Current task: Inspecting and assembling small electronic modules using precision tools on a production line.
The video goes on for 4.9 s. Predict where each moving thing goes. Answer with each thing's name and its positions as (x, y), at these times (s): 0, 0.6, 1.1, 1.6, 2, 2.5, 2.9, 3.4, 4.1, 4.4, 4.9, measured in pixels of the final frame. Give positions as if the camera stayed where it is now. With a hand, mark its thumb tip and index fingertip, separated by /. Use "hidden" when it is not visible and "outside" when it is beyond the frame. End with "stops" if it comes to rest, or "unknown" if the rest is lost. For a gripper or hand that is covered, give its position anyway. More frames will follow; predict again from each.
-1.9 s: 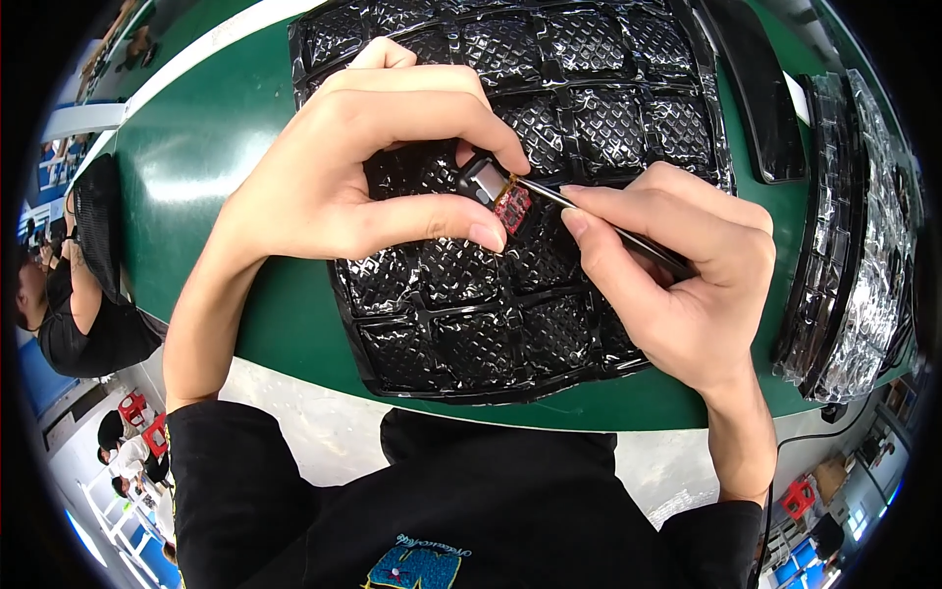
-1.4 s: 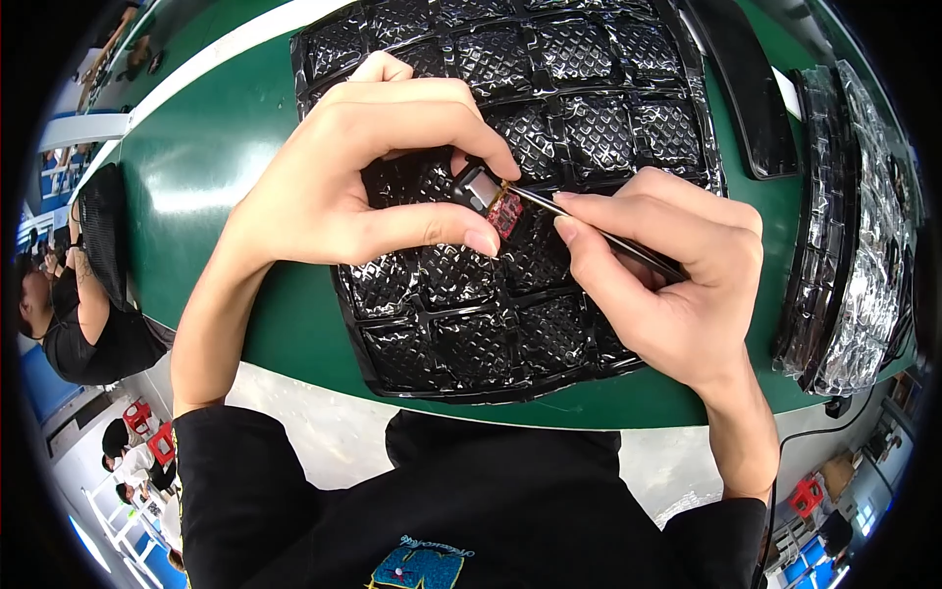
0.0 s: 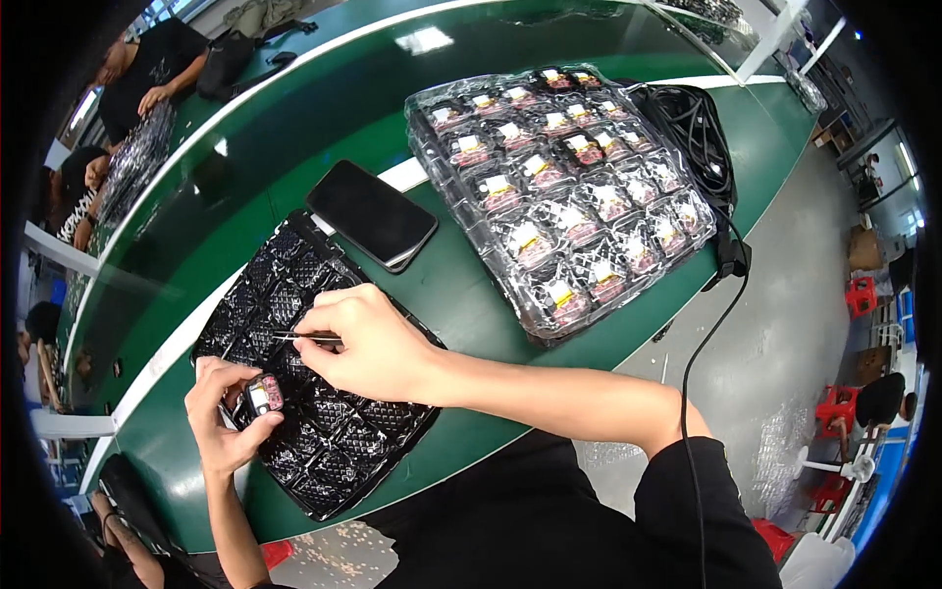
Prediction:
metal tweezers: (309, 339) (295, 345) (284, 358) (327, 302) (333, 297) (337, 304) (330, 301) (330, 285) (324, 292) (320, 307) (342, 336)
empty black plastic tray: (313, 371) (313, 371) (313, 371) (301, 369) (257, 404) (206, 461) stops
black smartwatch module with red circuit board: (265, 395) (597, 98) (611, 103) (611, 103) (611, 103) (611, 103) (611, 103) (611, 103) hidden hidden hidden
black smartwatch module with red circuit board: hidden hidden hidden (110, 370) (110, 370) (110, 370) (112, 353) (228, 389) (269, 362) (280, 364) (290, 365)
left hand: (285, 417)/(252, 374) (608, 112)/(595, 81) (544, 82)/(573, 64) (368, 443)/(360, 390) (264, 479)/(245, 447) (144, 369)/(134, 368) (131, 335)/(114, 329) (292, 386)/(270, 339) (314, 384)/(284, 322) (311, 381)/(287, 335) (311, 395)/(291, 344)
right hand: (302, 343)/(301, 332) (303, 351)/(309, 345) (291, 363)/(303, 357) (315, 304)/(319, 299) (322, 303)/(321, 292) (326, 308)/(323, 299) (320, 306)/(317, 297) (325, 292)/(322, 288) (326, 302)/(323, 294) (323, 317)/(320, 309) (339, 340)/(330, 334)

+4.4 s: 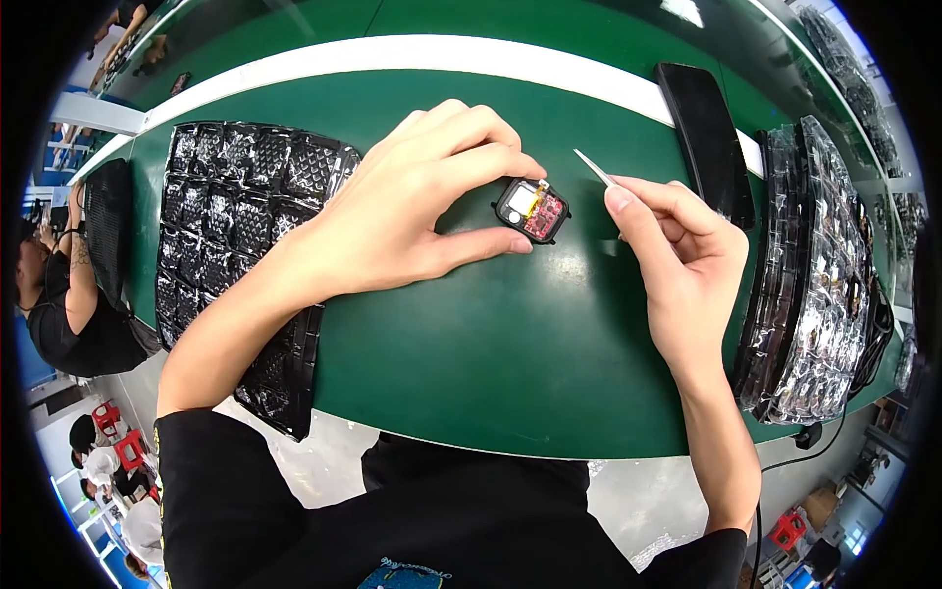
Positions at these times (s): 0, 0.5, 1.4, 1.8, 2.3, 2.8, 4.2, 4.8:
metal tweezers: (614, 186) (608, 237) (596, 240) (595, 238) (596, 242) (592, 243) (613, 218) (594, 178)
black smartwatch module with red circuit board: (531, 209) (529, 215) (528, 214) (519, 217) (517, 221) (516, 224) (517, 233) (641, 110)
left hand: (504, 244)/(537, 172) (494, 261)/(526, 184) (496, 254)/(526, 184) (487, 263)/(524, 186) (481, 267)/(524, 192) (485, 262)/(521, 201) (478, 269)/(516, 203) (585, 153)/(606, 72)
right hand: (613, 200)/(606, 184) (599, 237)/(593, 221) (587, 240)/(582, 207) (586, 236)/(578, 212) (585, 239)/(575, 221) (580, 243)/(572, 226) (598, 215)/(597, 196) (596, 186)/(582, 181)

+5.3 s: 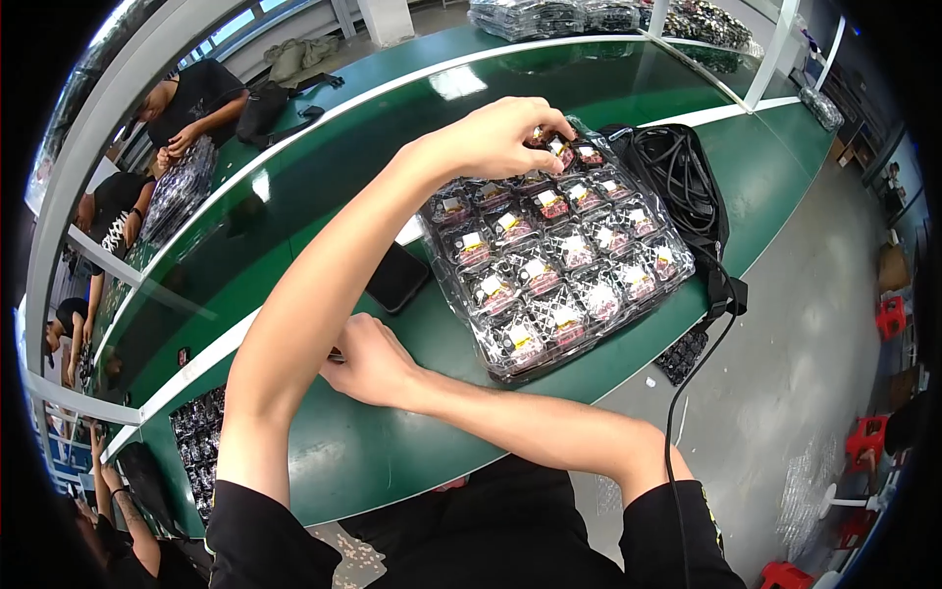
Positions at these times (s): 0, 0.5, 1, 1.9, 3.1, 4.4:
metal tweezers: (336, 355) (337, 352) (343, 352) (340, 329) (353, 353) (351, 360)
black smartwatch module with red circuit board: (184, 355) (184, 355) (191, 347) (317, 366) (327, 374) (321, 372)
left hand: (564, 170)/(571, 139) (360, 199)/(368, 173) (206, 346)/(191, 331) (329, 387)/(310, 327) (329, 400)/(321, 358) (320, 394)/(316, 357)
right hand: (323, 356)/(325, 355) (331, 356)/(332, 350) (335, 357)/(331, 347) (338, 335)/(335, 330) (352, 354)/(344, 348) (351, 361)/(336, 354)

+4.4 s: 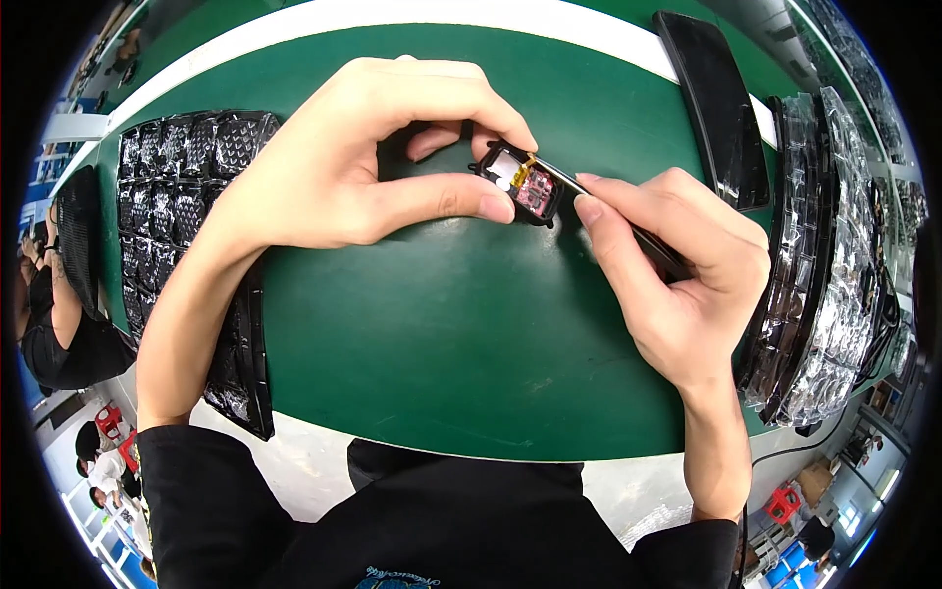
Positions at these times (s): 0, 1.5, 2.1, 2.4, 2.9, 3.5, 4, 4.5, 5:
metal tweezers: (606, 212) (615, 197) (574, 150) (560, 158) (571, 169) (583, 181) (591, 180) (644, 142) (627, 156)
black smartwatch module with red circuit board: (521, 183) (504, 191) (432, 92) (862, 198) (874, 293) (875, 307) stops
black smartwatch module with red circuit board: (117, 80) (117, 80) (117, 80) (117, 80) (117, 80) (117, 80) (179, 34) (476, 40) (554, 173)
left hand: (478, 214)/(525, 146) (462, 234)/(518, 158) (431, 140)/(446, 74) (835, 234)/(842, 143) (862, 290)/(877, 283) outside (200, 21)/(173, 24) (458, 95)/outside (499, 220)/(549, 132)
right hand: (596, 209)/(587, 179) (599, 201)/(596, 179) (572, 156)/(567, 139) (554, 168)/(549, 161) (543, 163)/(547, 140) (557, 179)/(555, 159) (573, 180)/(571, 159) (624, 145)/(619, 120) (612, 162)/(607, 137)

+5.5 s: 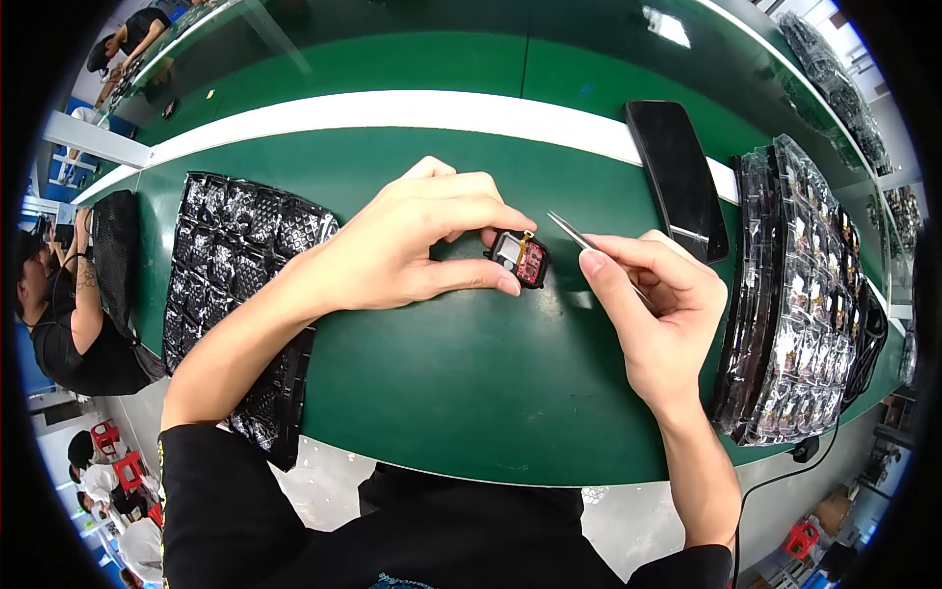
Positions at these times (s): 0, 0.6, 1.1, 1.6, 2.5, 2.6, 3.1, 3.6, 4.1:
metal tweezers: (599, 256) (582, 276) (584, 275) (581, 273) (576, 280) (577, 282) (577, 284) (590, 256) (550, 223)
black smartwatch module with red circuit board: (520, 258) (515, 257) (518, 253) (517, 253) (506, 260) (506, 262) (507, 264) (504, 264) (456, 127)
left hand: (495, 298)/(529, 233) (487, 300)/(521, 229) (485, 290)/(520, 217) (485, 289)/(518, 218) (476, 299)/(513, 231) (478, 300)/(512, 233) (482, 301)/(509, 240) (476, 303)/(509, 239) (448, 145)/(449, 118)
right hand: (586, 256)/(586, 236) (575, 275)/(568, 263) (576, 275)/(570, 254) (574, 270)/(565, 246) (566, 279)/(558, 263) (565, 281)/(557, 265) (563, 285)/(560, 272) (576, 250)/(572, 240) (544, 226)/(540, 215)

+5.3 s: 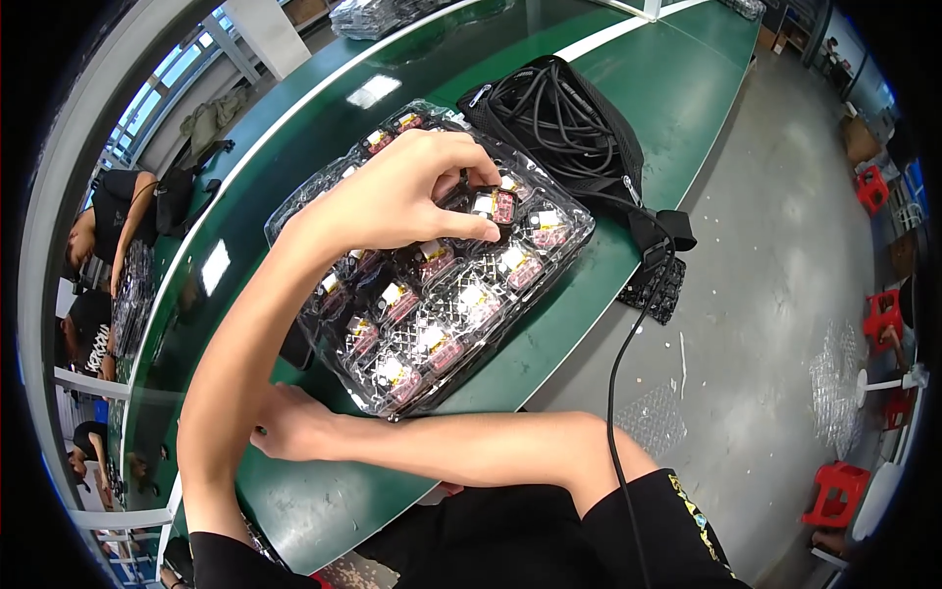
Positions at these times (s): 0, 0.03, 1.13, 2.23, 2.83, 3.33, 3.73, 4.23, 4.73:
metal tweezers: (259, 430) (259, 430) (256, 429) (289, 400) (296, 389) (290, 405) (299, 427) stops
black smartwatch module with red circuit board: (493, 206) (493, 207) (457, 165) (457, 165) (457, 165) hidden hidden hidden hidden
black smartwatch module with red circuit board: hidden hidden hidden (166, 428) (236, 465) (269, 450) (278, 449) stops
left hand: (492, 236)/(488, 186) (491, 236)/(486, 186) (439, 183)/(470, 128) (179, 417)/(164, 420) (287, 459)/(257, 410) (295, 466)/(272, 432) stops
right hand: (260, 424)/(255, 417) (259, 423)/(255, 417) (261, 428)/(274, 429) (283, 408)/(282, 399) (295, 396)/(294, 390) (293, 411)/(287, 402) (301, 427)/(291, 424) (300, 431)/(290, 427) (301, 430)/(281, 423)

